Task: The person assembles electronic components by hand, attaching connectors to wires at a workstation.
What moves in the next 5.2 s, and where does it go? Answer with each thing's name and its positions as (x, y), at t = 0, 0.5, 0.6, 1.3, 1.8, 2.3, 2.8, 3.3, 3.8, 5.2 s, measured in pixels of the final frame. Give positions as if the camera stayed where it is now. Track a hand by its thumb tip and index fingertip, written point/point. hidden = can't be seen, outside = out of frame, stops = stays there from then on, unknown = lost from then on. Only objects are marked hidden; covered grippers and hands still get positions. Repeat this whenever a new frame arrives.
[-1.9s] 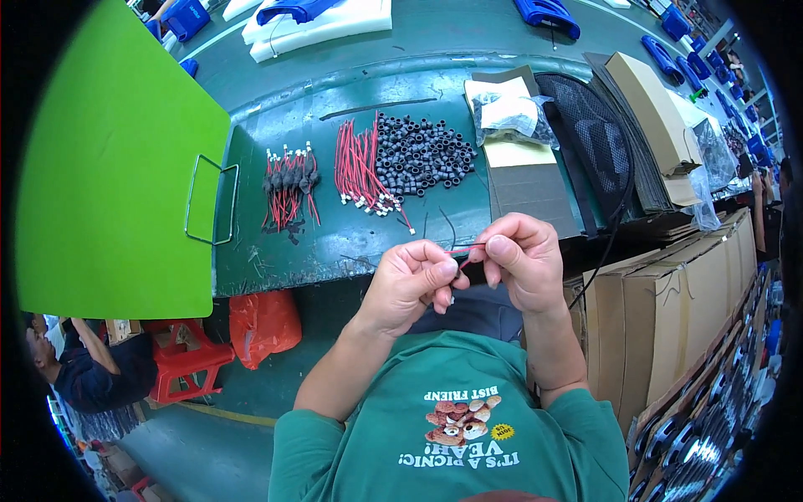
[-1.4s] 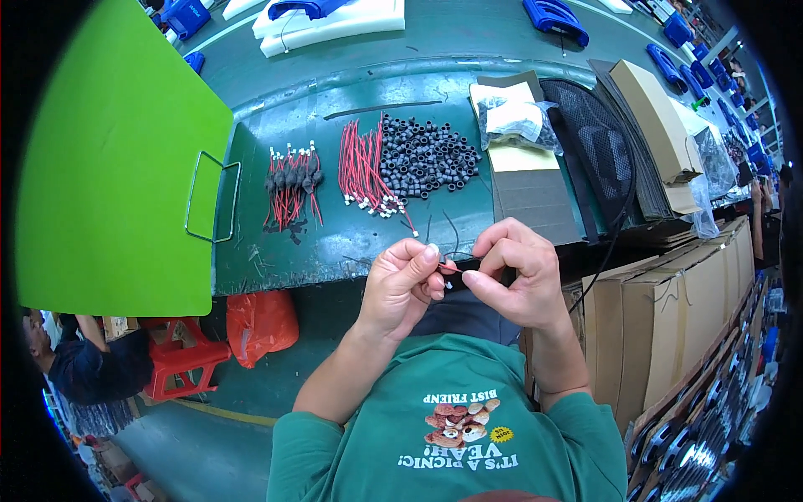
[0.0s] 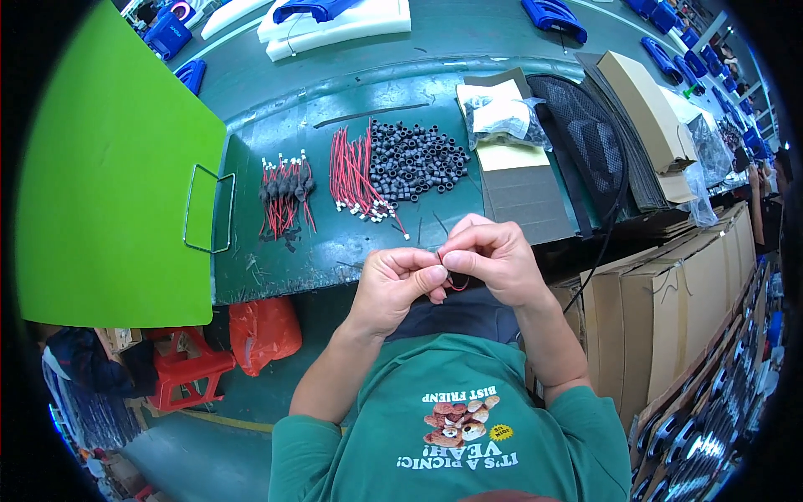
red and black wire with white connector: (457, 284) (466, 268) (461, 276) (456, 278) (455, 283) (424, 246) (454, 282) (461, 263) (469, 226) (497, 200)
black ferrite ring: (445, 271) (458, 286) (456, 290) (464, 294) (450, 287) (426, 248) (456, 280) (454, 270) (470, 229) (496, 196)
left hand: (439, 269)/(446, 264) (450, 281)/(458, 278) (453, 283)/(461, 282) (458, 285)/(467, 283) (446, 271)/(457, 274) (414, 245)/(430, 240) (446, 267)/(454, 261) (440, 277)/(446, 276) (474, 235)/(484, 225) (497, 201)/(501, 203)
right hand: (450, 255)/(443, 247) (486, 207)/(482, 222) (486, 205)/(481, 220) (453, 250)/(448, 243) (452, 252)/(448, 255) (436, 277)/(439, 278) (444, 245)/(445, 248) (475, 225)/(473, 241) (496, 236)/(497, 227) (496, 173)/(493, 161)

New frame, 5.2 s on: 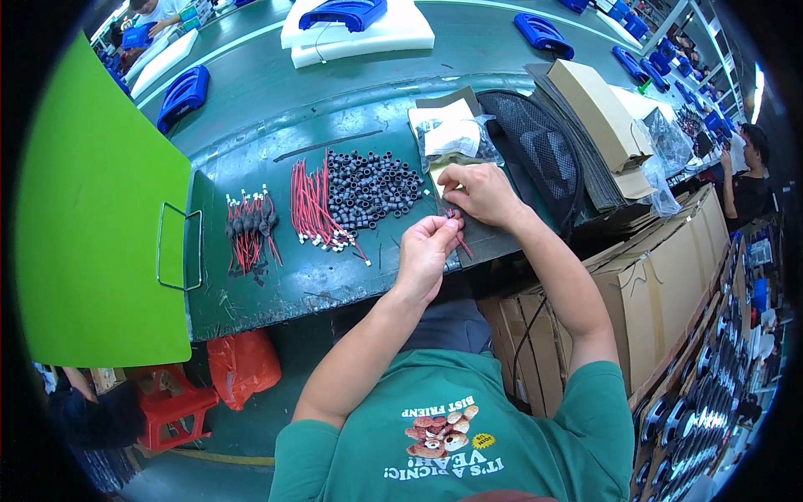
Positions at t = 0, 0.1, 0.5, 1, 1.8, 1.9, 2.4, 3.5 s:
red and black wire with white connector: (453, 218) (453, 217) (453, 217) (445, 279) (423, 256) (427, 259) (450, 253) (437, 251)
dark grey foam strip: (450, 198) (451, 197) (526, 167) (458, 257) (444, 261) (443, 268) (455, 260) (436, 254)
left hand: (453, 219)/(457, 221) (454, 220)/(458, 221) (457, 224)/(461, 224) (449, 262)/(458, 249) (420, 268)/(429, 259) (420, 269)/(430, 260) (424, 266)/(425, 245) (431, 255)/(435, 246)
right hand: (451, 192)/(447, 181) (454, 188)/(450, 178) (524, 154)/(522, 141) (463, 246)/(453, 229) (462, 263)/(453, 234) (459, 260)/(455, 244) (465, 256)/(463, 239) (449, 253)/(450, 225)

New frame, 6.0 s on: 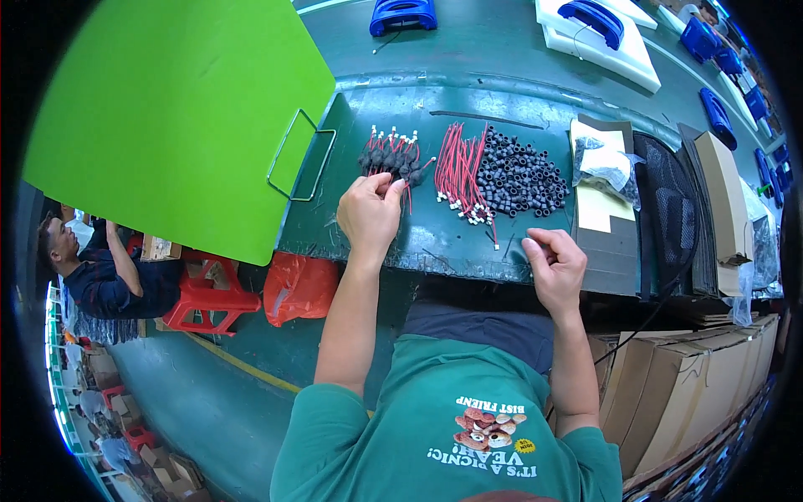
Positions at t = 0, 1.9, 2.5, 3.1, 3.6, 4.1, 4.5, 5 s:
red and black wire with white connector: (488, 216) (512, 225) (509, 246) (586, 280) (569, 286) (554, 268) (551, 270) (538, 311)
black ferrite ring: hidden hidden hidden hidden (533, 196) (543, 237) (545, 251) (547, 289)
left hand: (400, 181)/(387, 176) (373, 172)/(365, 174) (501, 249)/(508, 247) (538, 230)/(539, 224) (537, 217)/(533, 211) (536, 229)/(548, 226) (539, 245)/(545, 240) (543, 281)/(547, 281)
right hand: (529, 241)/(534, 230) (542, 227)/(541, 231) (526, 256)/(529, 254) (588, 268)/(581, 258) (568, 274)/(562, 267) (552, 273)/(549, 273) (552, 271)/(546, 272) (561, 269)/(556, 260)

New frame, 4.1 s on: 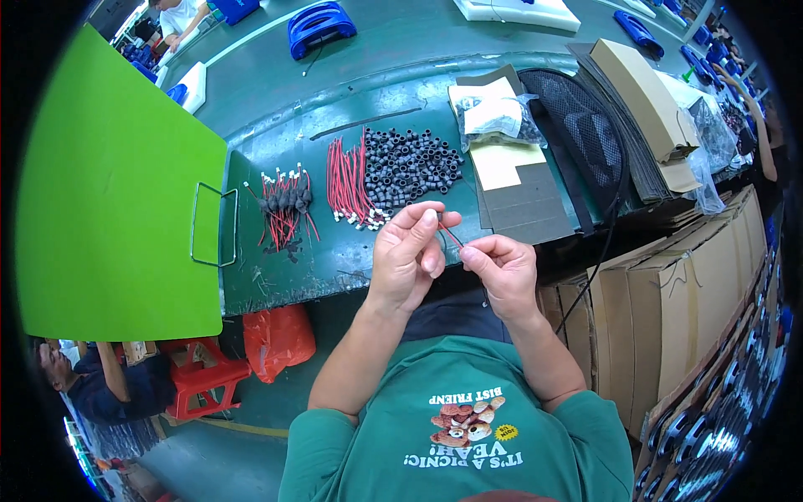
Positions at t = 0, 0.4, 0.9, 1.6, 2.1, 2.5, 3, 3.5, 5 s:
red and black wire with white connector: (459, 245) (457, 248) (455, 294) (456, 260) (454, 253) (450, 246) (453, 239) (451, 245) (456, 282)
black ferrite ring: (439, 218) (446, 231) (463, 267) (446, 262) (442, 254) (441, 250) (443, 246) (438, 247) hidden
left hand: (428, 214)/(440, 206) (436, 228)/(443, 220) (454, 261)/(461, 259) (430, 254)/(437, 256) (425, 247)/(432, 250) (428, 245)/(432, 247) (428, 244)/(434, 242) (422, 247)/(434, 241) (454, 289)/(453, 283)
right hand: (466, 248)/(464, 249) (463, 247)/(459, 250) (468, 243)/(460, 236) (486, 250)/(479, 259) (464, 264)/(476, 264) (461, 260)/(470, 263) (459, 258)/(464, 252) (459, 257)/(463, 243) (467, 255)/(467, 259)

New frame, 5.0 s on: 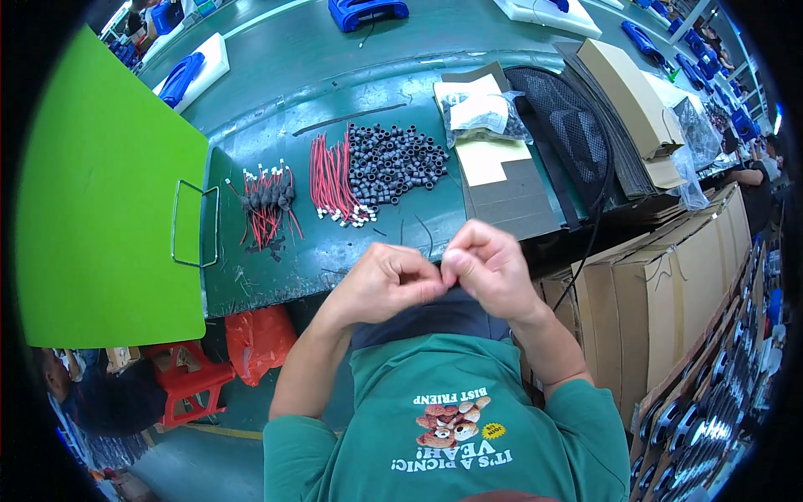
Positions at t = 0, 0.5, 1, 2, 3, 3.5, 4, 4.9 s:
red and black wire with white connector: (444, 279) (489, 218) (492, 202) (491, 199) (481, 264) (467, 234) (452, 238) (460, 236)
black ferrite ring: hidden (490, 215) (492, 198) (493, 196) hidden hidden hidden hidden
dark grey foam strip: (519, 169) (519, 169) (519, 169) (515, 171) (518, 246) (488, 242) (479, 248) (463, 242)
left hand: (441, 286)/(440, 280) (481, 231)/(500, 227) (491, 202)/(498, 211) (494, 200)/(497, 202) (496, 237)/(503, 235) (468, 238)/(476, 251) (465, 250)/(472, 255) (466, 244)/(467, 219)
right hand: (455, 251)/(455, 256) (512, 263)/(511, 256) (535, 218)/(524, 216) (515, 168)/(517, 160) (516, 233)/(497, 179) (501, 245)/(484, 189) (500, 239)/(497, 234) (479, 238)/(476, 224)

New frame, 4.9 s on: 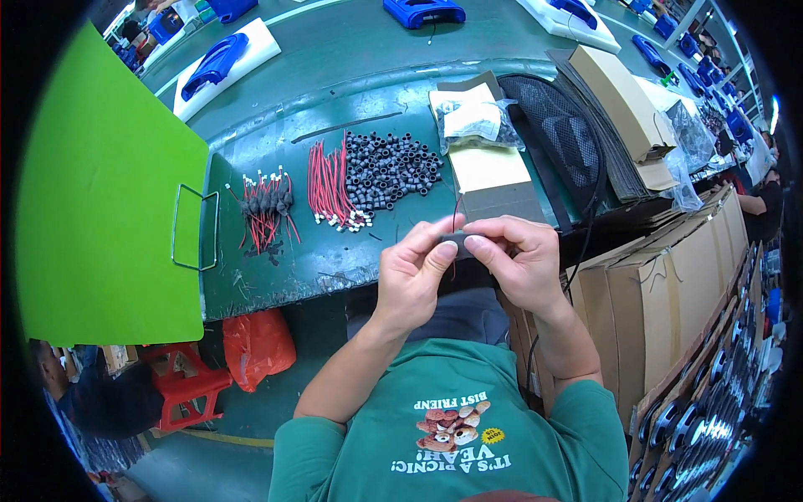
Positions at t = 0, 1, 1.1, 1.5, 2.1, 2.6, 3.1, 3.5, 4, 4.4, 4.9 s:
red and black wire with white connector: (454, 238) (450, 232) (448, 234) (444, 246) (449, 248) (293, 219) (251, 207) (252, 204) hidden hidden hidden
dark grey foam strip: (457, 245) (448, 239) (446, 241) (440, 252) (433, 260) (288, 221) (251, 208) (252, 205) hidden hidden hidden
red and black wire with white connector: hidden hidden hidden hidden hidden hidden hidden hidden (339, 202) (382, 215) (481, 201)
left hand: (459, 246)/(461, 223) (430, 232)/(445, 239) (425, 235)/(443, 244) (436, 254)/(445, 257) (435, 252)/(449, 273) (299, 208)/(308, 209) (245, 200)/(239, 202) (244, 196)/(242, 194) (355, 228)/(338, 233) (397, 255)/(389, 254) (427, 234)/(419, 230)
right hand: (473, 240)/(470, 227) (458, 239)/(453, 219) (453, 243)/(445, 225) (448, 252)/(436, 239) (452, 251)/(442, 241) (425, 210)/(423, 196) (415, 224)/(416, 211) (415, 225)/(416, 214) (414, 226)/(415, 215) (407, 219)/(401, 209) (483, 202)/(472, 199)

